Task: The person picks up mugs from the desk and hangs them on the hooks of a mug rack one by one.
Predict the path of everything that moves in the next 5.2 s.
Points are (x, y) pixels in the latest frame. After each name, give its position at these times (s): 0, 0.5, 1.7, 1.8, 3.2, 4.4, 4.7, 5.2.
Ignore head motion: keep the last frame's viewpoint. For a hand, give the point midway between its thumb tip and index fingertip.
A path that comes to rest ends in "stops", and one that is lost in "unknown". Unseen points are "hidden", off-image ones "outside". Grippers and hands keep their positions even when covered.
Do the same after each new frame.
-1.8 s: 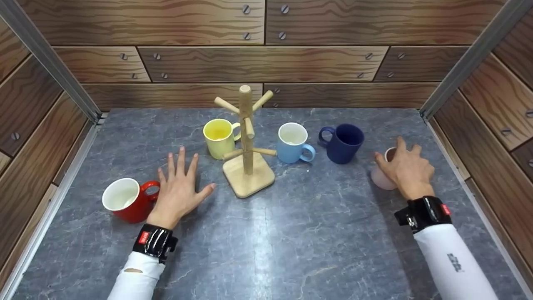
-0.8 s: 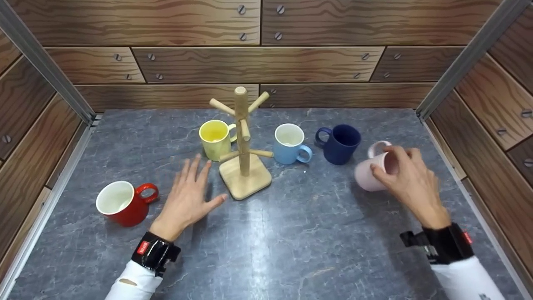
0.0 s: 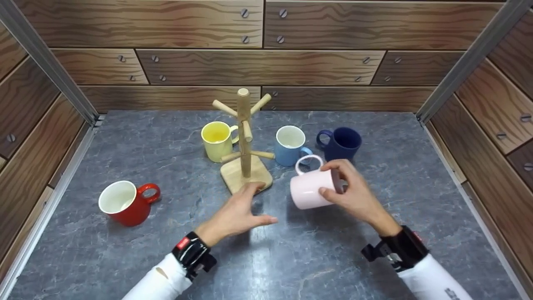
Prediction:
pink mug: (313, 188) (293, 188) (278, 174) (276, 174) (265, 171) stops
left hand: (278, 202) (293, 191) (279, 183) (277, 183) (266, 185) (248, 185) (241, 186) (231, 186)
right hand: (328, 184) (310, 184) (292, 167) (290, 166) (281, 165) (311, 160) (325, 155) (338, 142)

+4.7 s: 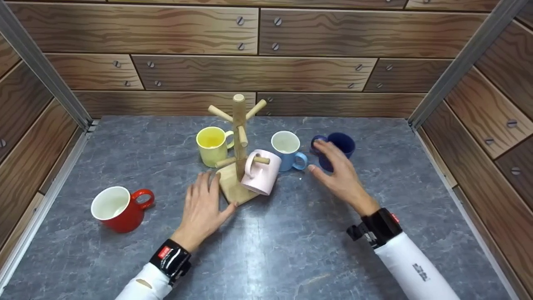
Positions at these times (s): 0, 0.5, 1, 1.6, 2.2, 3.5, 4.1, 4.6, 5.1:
dark blue mug: (340, 145) (340, 145) (340, 145) (327, 151) (327, 152) (324, 174) (310, 182) (282, 184) (262, 181)
left hand: (236, 191) (226, 191) (224, 194) (220, 197) (219, 197) (231, 189) (258, 195) (280, 190) (270, 187)
right hand: (319, 160) (332, 148) (333, 141) (331, 143) (332, 147) (333, 167) (321, 171) (296, 175) (278, 172)

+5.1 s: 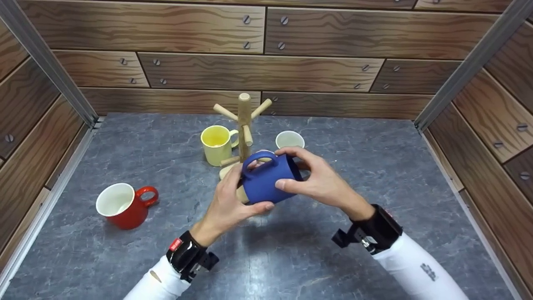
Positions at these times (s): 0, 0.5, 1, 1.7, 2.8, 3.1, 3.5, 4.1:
dark blue mug: (269, 180) (258, 174) (254, 164) (254, 162) stops
left hand: (274, 187) (263, 182) (258, 173) (256, 166) (252, 161) (247, 158) (239, 158) (250, 149)
right hand: (283, 172) (273, 165) (272, 154) (269, 150) (268, 146) (272, 144) (277, 143) (288, 120)

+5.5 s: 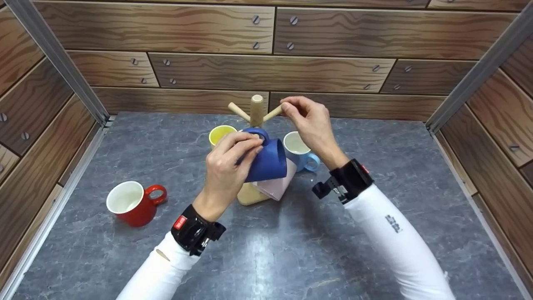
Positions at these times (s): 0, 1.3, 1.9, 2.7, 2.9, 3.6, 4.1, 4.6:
pink mug: (277, 185) (270, 192) (265, 192) (258, 192) stops
dark blue mug: (265, 160) (254, 156) (249, 153) stops
wooden mug rack: (257, 119) (270, 140) (271, 148) stops
left hand: (270, 148) (252, 135) (249, 128) (238, 131) (226, 139) (224, 169) (225, 178) (226, 179)
right hand: (289, 110) (307, 135) (302, 145) (319, 135) (321, 137) (312, 143) (299, 145) (296, 147)

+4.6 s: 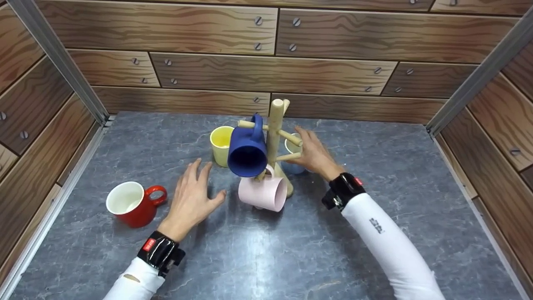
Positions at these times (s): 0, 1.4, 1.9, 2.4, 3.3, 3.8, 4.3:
light blue mug: (294, 153) (306, 161) (315, 170) (323, 180) (318, 186) (314, 186) (312, 188)
left hand: (227, 181) (227, 181) (225, 181) (248, 204) (312, 193) (316, 185) (315, 186)
right hand: (297, 149) (309, 156) (317, 163) (323, 174) (321, 179) (315, 183) (314, 184)

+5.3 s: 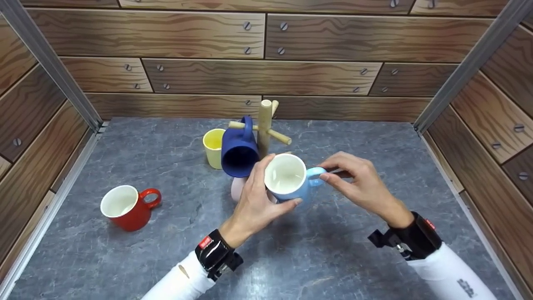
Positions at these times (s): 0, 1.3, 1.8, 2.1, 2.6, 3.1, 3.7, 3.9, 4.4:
light blue mug: (288, 178) (276, 175) (273, 170) (273, 167) (271, 164) (267, 163) (267, 164) (271, 163) (276, 164)
left hand: (295, 181) (278, 176) (273, 172) (275, 170) (276, 169) (272, 170) (270, 172) (271, 174) (271, 178)
right hand: (327, 177) (309, 164) (305, 152) (304, 146) (300, 142) (295, 137) (286, 135) (286, 136) (290, 136)

